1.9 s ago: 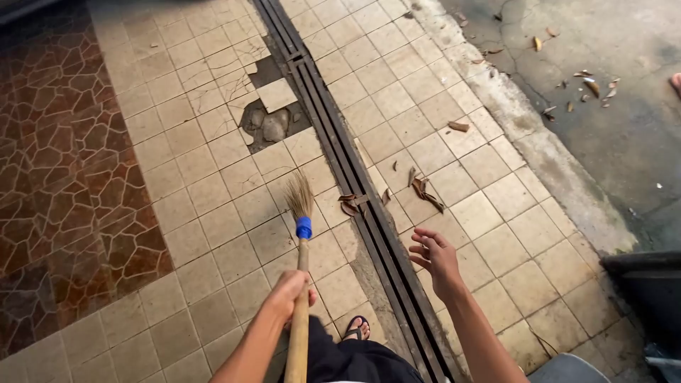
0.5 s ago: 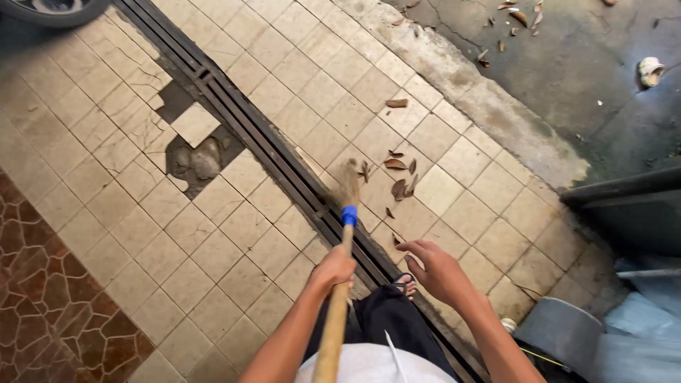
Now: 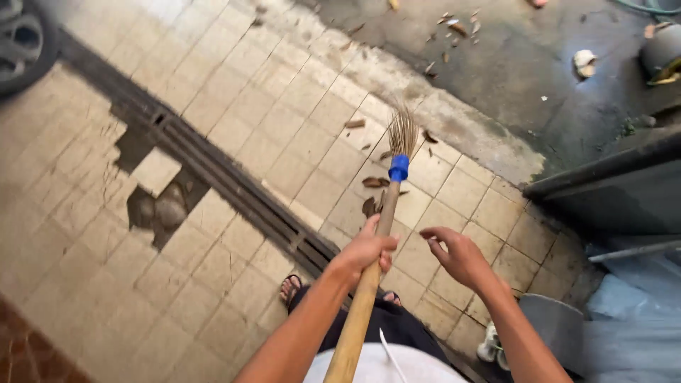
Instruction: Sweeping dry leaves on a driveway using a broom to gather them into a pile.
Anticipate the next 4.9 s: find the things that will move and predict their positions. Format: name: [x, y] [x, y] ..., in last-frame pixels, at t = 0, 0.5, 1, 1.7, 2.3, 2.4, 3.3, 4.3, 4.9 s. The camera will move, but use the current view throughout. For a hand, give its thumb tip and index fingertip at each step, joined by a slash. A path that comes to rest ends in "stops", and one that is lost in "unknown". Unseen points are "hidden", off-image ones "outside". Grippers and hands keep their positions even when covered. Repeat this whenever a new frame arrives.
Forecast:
wooden-handled stick broom with blue collar: [383, 229] [336, 259] [267, 193] [341, 166] [320, 117] [328, 95] outside outside [399, 31]
pile of dry leaves: [377, 189] [377, 189] [373, 182] [375, 95] [375, 95] [375, 95] [377, 28] outside outside
left hand: [398, 239]/[380, 220] [332, 273]/[340, 254] [262, 205]/[268, 200] [333, 173]/[346, 161] [318, 123]/[323, 120] [320, 102]/[330, 99] outside outside [393, 27]/[396, 38]
right hand: [431, 242]/[421, 234] [369, 256]/[366, 245] [342, 268]/[347, 256] [401, 224]/[405, 213] [419, 163]/[417, 156] [412, 146]/[411, 140] [351, 50]/[353, 49] [449, 40]/[447, 36] [488, 44]/[486, 41]

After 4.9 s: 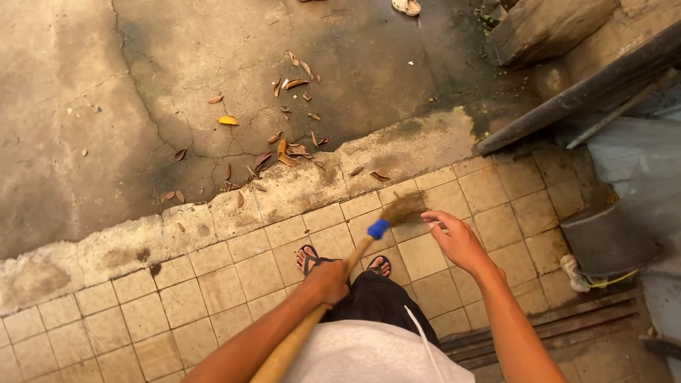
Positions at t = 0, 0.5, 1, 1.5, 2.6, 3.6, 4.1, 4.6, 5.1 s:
wooden-handled stick broom with blue collar: [343, 271] [237, 197] [254, 222] [210, 184] [264, 202] [337, 195] [354, 86] [253, 138] [242, 117]
pile of dry leaves: [287, 152] [263, 138] [256, 134] [256, 134] [256, 134] [256, 134] [260, 48] [210, 25] [184, 52]
left hand: [341, 285]/[344, 274] [242, 213]/[239, 192] [259, 229]/[263, 219] [215, 200]/[216, 183] [270, 196]/[278, 208] [339, 187]/[342, 195] [355, 76]/[350, 88] [253, 130]/[256, 131] [237, 110]/[238, 107]
right hand: [433, 227]/[422, 216] [388, 227]/[379, 216] [350, 209]/[343, 197] [312, 185]/[308, 169] [263, 22]/[252, 28] [333, 63]/[323, 73] [313, 10]/[304, 21] [241, 17]/[233, 30] [212, 43]/[212, 56]

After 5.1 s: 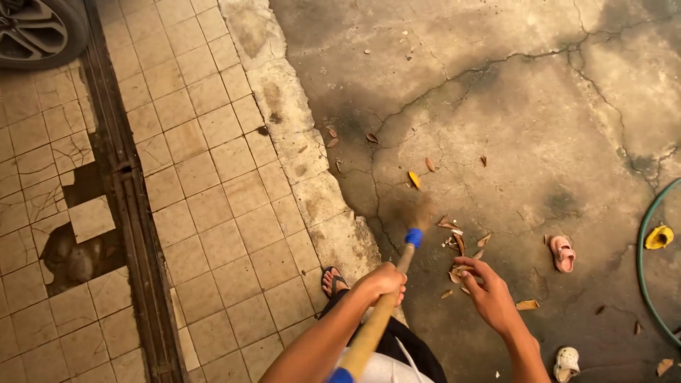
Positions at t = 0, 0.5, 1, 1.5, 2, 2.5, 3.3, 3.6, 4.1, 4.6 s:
wooden-handled stick broom with blue collar: [394, 285] [304, 204] [362, 184] [274, 148] [293, 147] [159, 106] [195, 189] [134, 231] [193, 188] [269, 104]
pile of dry leaves: [452, 239] [468, 233] stops
left hand: [401, 278]/[404, 282] [307, 217]/[310, 197] [346, 199]/[362, 196] [279, 153]/[278, 151] [306, 142]/[310, 147] [164, 104]/[167, 102] [199, 191]/[195, 188] [142, 224]/[134, 224] [196, 190]/[203, 194] [275, 104]/[272, 103]
right hand: [465, 272]/[453, 263] [420, 204]/[411, 189] [420, 91]/[411, 77] [385, 61]/[379, 40] [363, 100]/[365, 91] [320, 75]/[321, 66] [280, 110]/[271, 105] [226, 114]/[215, 103] [239, 121]/[232, 109] [374, 87]/[371, 76]

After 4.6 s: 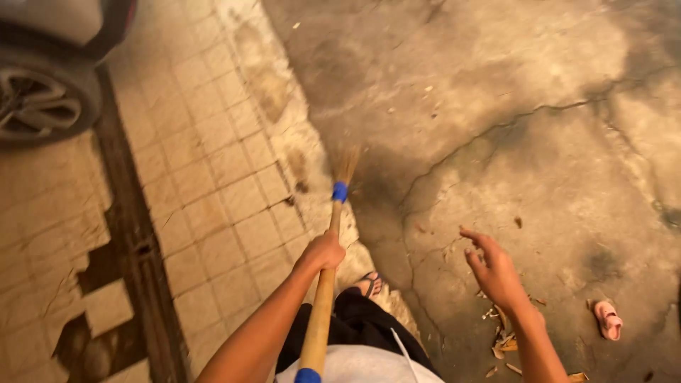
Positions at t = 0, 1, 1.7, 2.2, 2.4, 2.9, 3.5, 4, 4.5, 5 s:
wooden-handled stick broom with blue collar: [331, 245] [408, 194] [441, 111] [425, 196] [442, 154] [492, 184] [478, 276] [565, 213] outside [580, 351]
pile of dry leaves: [502, 332] [502, 332] [502, 332] [502, 332] [502, 332] [502, 332] [502, 332] [592, 294] outside outside
left hand: [340, 251]/[331, 238] [413, 203]/[417, 207] [429, 119]/[454, 115] [424, 200]/[419, 201] [443, 160]/[435, 162] [492, 191]/[500, 181] [482, 282]/[483, 287] [560, 222]/[559, 209] outside [592, 366]/[584, 343]
right hand: [467, 254]/[458, 233] [529, 237]/[534, 226] [489, 218]/[499, 212] [504, 241]/[512, 236] [503, 246]/[513, 239] [548, 308]/[555, 298] outside outside outside outside

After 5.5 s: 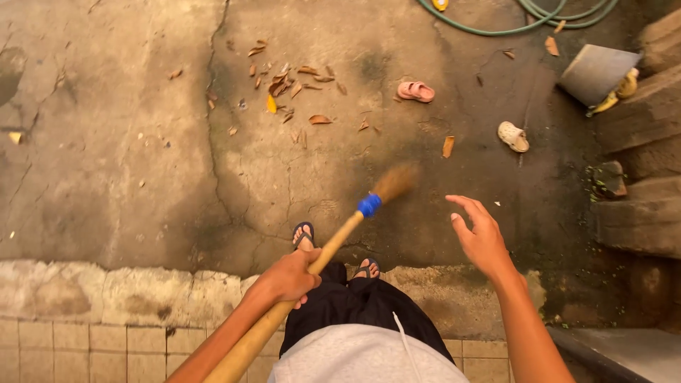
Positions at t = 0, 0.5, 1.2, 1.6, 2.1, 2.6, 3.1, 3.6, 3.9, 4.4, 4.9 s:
wooden-handled stick broom with blue collar: [317, 266] [290, 227] [385, 202] [299, 125] [406, 115] [435, 56] [349, 38] [489, 16] [511, 47] outside outside
small pink clog: [416, 93] [416, 93] [416, 93] [416, 93] [451, 21] [499, 173] stops
left hand: [317, 281]/[320, 255] [299, 246]/[289, 224] [392, 201]/[390, 196] [306, 135]/[295, 125] [415, 112]/[411, 107] [442, 54]/[431, 57] [356, 48]/[340, 43] [503, 13]/[486, 15] [521, 39]/[509, 44] outside outside
right hand: [456, 219]/[446, 200] [455, 203]/[444, 183] [487, 156]/[475, 145] [482, 85]/[467, 78] [504, 57]/[489, 52] [547, 18]/[531, 14] [501, 5]/[487, 6] [563, 5]/outside outside outside outside

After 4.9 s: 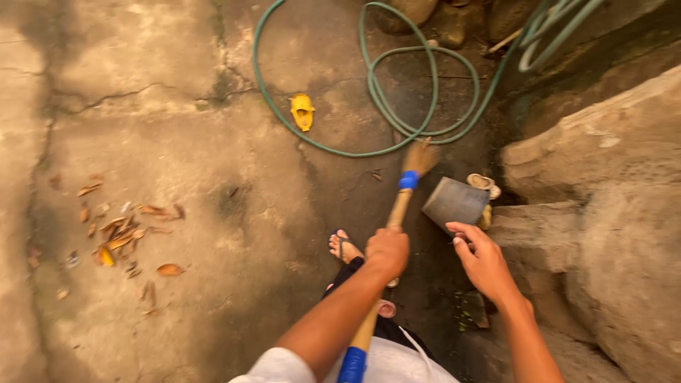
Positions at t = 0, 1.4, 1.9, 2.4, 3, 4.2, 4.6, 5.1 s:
wooden-handled stick broom with blue collar: [389, 240] [427, 234] [319, 256] [402, 190] [397, 182] [372, 166] [351, 149] [363, 154]
left hand: [398, 238]/[394, 239] [435, 215]/[433, 216] [328, 243]/[311, 234] [407, 172]/[390, 168] [404, 172]/[399, 172] [383, 152]/[375, 153] [358, 140]/[349, 139] [373, 127]/[361, 127]
right hand: [459, 239]/[447, 224] [496, 183]/[480, 176] [465, 162]/[449, 158] [480, 134]/[462, 130] [492, 94]/[479, 87] [480, 95]/[466, 85] [457, 83]/[443, 76] [448, 57]/[434, 51]

